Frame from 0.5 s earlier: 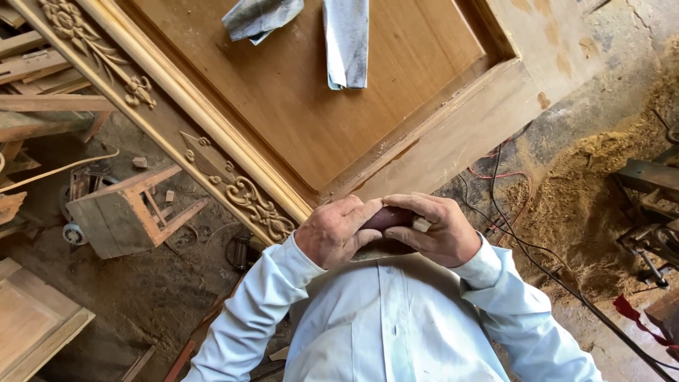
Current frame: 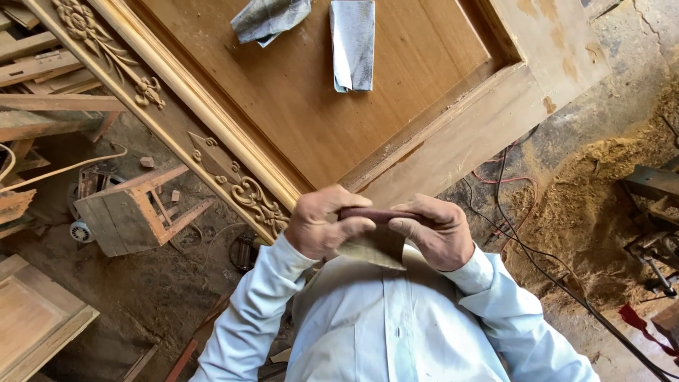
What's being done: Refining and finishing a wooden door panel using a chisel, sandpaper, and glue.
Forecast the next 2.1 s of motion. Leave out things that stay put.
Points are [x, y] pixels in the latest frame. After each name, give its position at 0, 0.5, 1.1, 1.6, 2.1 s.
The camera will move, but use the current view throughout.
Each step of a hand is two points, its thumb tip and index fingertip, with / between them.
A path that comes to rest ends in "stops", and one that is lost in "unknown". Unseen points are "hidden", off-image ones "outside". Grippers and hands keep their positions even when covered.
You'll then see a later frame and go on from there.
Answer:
reddish-brown sandpaper sheet: [376, 231] [357, 188] [324, 174] [432, 109] [433, 96]
left hand: [375, 224]/[377, 209] [369, 199]/[370, 172] [352, 178]/[347, 176] [436, 113]/[424, 110] [447, 104]/[429, 105]
right hand: [385, 224]/[386, 214] [386, 182]/[381, 181] [396, 190]/[399, 187] [540, 83]/[542, 78] [540, 80]/[541, 73]

